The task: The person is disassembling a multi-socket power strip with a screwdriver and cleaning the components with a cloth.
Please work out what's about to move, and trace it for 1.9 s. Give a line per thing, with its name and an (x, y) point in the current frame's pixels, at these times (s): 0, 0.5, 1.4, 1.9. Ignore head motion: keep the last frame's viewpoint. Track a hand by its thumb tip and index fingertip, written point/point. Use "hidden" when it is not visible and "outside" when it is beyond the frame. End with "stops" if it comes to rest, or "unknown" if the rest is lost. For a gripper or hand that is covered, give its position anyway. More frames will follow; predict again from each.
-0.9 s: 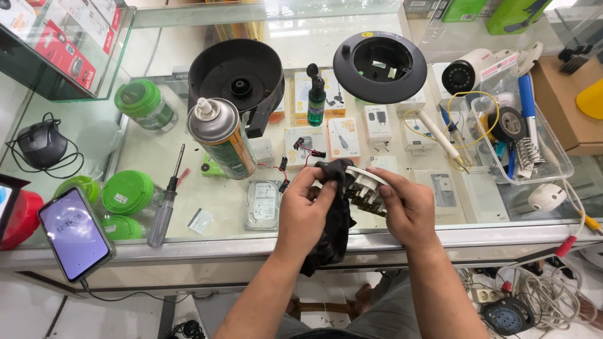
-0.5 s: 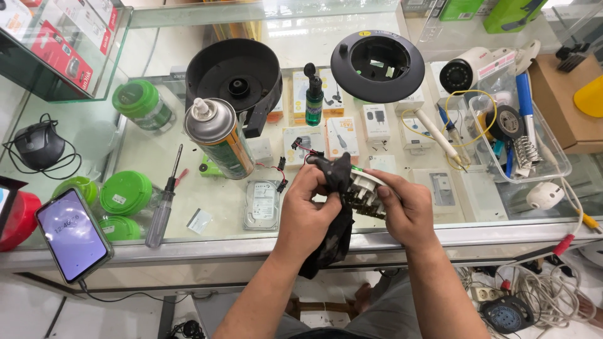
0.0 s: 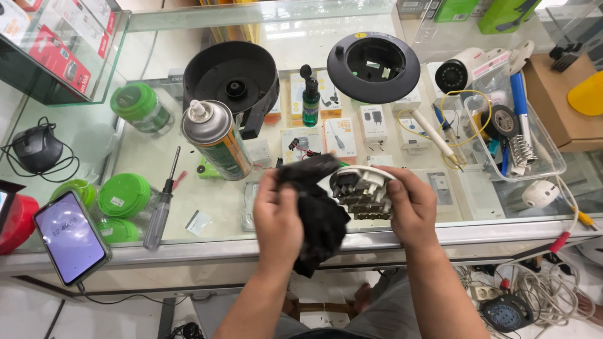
black cleaning cloth: (318, 215) (320, 216) (314, 191) (312, 191)
left hand: (288, 187)/(297, 180) (310, 187)/(298, 181) (330, 225)/(328, 203) (339, 222)/(328, 200)
right hand: (396, 182)/(376, 170) (400, 199)/(388, 180) (360, 259)/(350, 245) (375, 244)/(365, 226)

